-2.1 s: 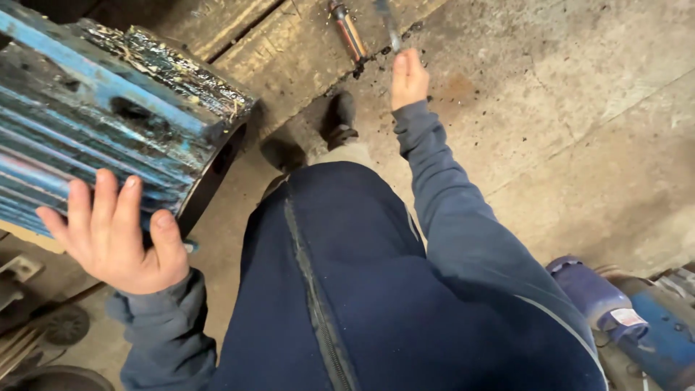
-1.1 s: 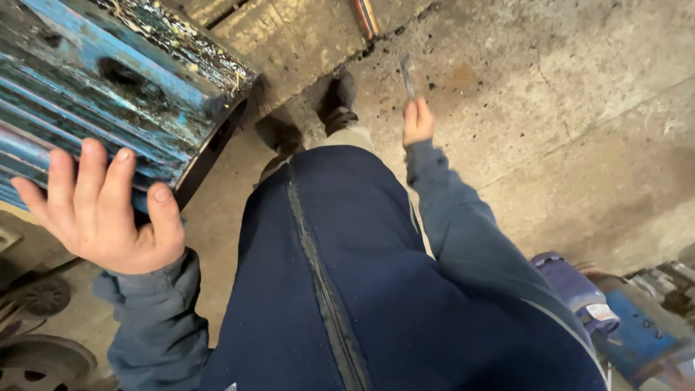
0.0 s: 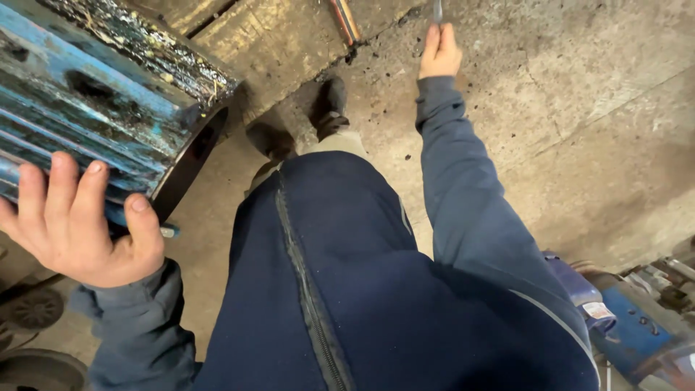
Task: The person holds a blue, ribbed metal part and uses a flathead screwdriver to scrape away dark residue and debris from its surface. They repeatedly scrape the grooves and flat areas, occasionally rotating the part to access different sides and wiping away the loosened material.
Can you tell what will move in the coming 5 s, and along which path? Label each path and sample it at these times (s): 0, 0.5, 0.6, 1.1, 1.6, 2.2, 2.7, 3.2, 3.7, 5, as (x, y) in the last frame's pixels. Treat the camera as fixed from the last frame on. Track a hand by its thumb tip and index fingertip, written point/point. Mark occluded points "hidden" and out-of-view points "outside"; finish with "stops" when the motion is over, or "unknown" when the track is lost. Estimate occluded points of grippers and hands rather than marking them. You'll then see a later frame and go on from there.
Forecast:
blue ribbed metal motor housing: (92, 109) (106, 96) (105, 96) (71, 100) (29, 154) (52, 168) (40, 164) (29, 165) (58, 156) (75, 158)
dark-handled flat scraping blade: (439, 15) (426, 111) (432, 74) (410, 115) (385, 84) (348, 148) (187, 146) (171, 140) (194, 162) (181, 171)
left hand: (138, 199)/(100, 161) (127, 186)/(83, 154) (117, 182)/(74, 152) (108, 181)/(68, 153) (131, 222)/(81, 192) (76, 273)/(40, 220) (65, 266)/(33, 219) (53, 264)/(19, 220) (61, 264)/(23, 217) (57, 278)/(32, 240)
right hand: (434, 26)/(432, 34) (424, 120)/(422, 124) (430, 88)/(427, 91) (413, 130)/(410, 138) (379, 84)/(387, 75) (357, 164)/(360, 154) (263, 189)/(188, 159) (242, 180)/(187, 151) (235, 181)/(195, 151) (200, 192)/(212, 180)

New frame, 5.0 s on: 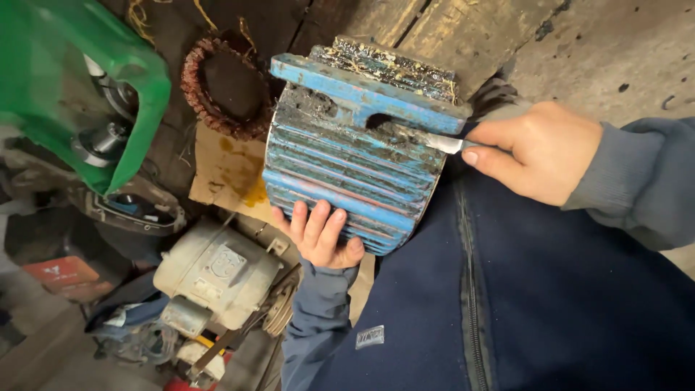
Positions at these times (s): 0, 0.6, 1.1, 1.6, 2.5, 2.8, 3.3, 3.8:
blue ribbed metal motor housing: (358, 147) (369, 147) (349, 141) (340, 139) (339, 147) (339, 135) (348, 142) (345, 134)
dark-handled flat scraping blade: (443, 142) (444, 147) (426, 157) (456, 152) (540, 143) (498, 44) (519, 101) (493, 32)
left hand: (359, 236)/(342, 210) (361, 242)/(344, 215) (354, 239)/(342, 212) (358, 233)/(344, 208) (347, 236)/(335, 209) (344, 231)/(330, 205) (349, 236)/(335, 206) (350, 234)/(334, 204)
right hand: (467, 157)/(466, 147) (473, 158)/(472, 145) (446, 178)/(447, 170) (489, 173)/(477, 176) (559, 137)/(548, 134) (508, 64)/(509, 64) (529, 112)/(533, 109) (504, 55)/(497, 72)

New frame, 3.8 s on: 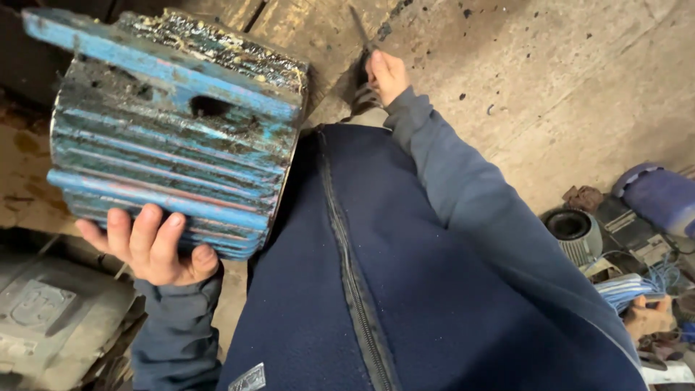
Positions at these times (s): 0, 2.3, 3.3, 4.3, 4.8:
blue ribbed metal motor housing: (174, 133) (344, 35) stops
dark-handled flat scraping blade: (364, 36) (430, 9) (426, 52) (450, 109) (436, 151)
small dark greasy wad: hidden hidden hidden (423, 84) (457, 56)
left hand: (205, 250)/(181, 216) (341, 29)/(355, 13) (396, 48)/(415, 23) (424, 96)/(428, 87) (461, 74)/(466, 61)
right hand: (375, 59)/(372, 75) (435, 11)/(416, 18) (433, 63)/(439, 52) (450, 121)/(460, 114) (434, 159)/(435, 160)

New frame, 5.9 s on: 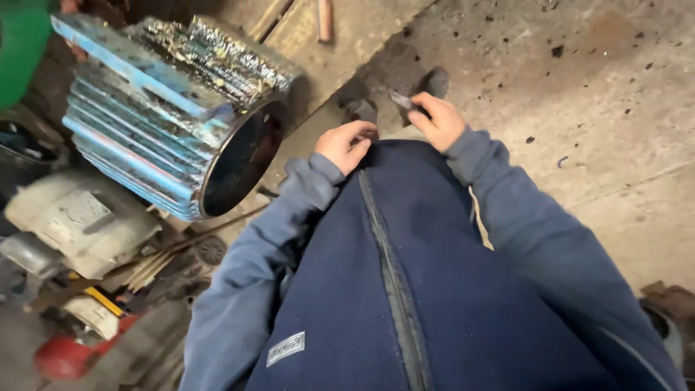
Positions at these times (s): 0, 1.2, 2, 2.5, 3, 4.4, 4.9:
dark-handled flat scraping blade: (405, 102) hidden (401, 43) (401, 47) (461, 40) (499, 69) (490, 80)
left hand: (367, 145)/(374, 130) (376, 149)/(378, 132) (358, 78)/(358, 65) (361, 75)/(369, 60) unknown
right hand: (414, 114)/(415, 103) (396, 70)/(396, 70) (387, 35)/(390, 31) (382, 39)/(386, 44) (434, 46)/(440, 38) (471, 94)/(477, 67) (471, 106)/(468, 81)

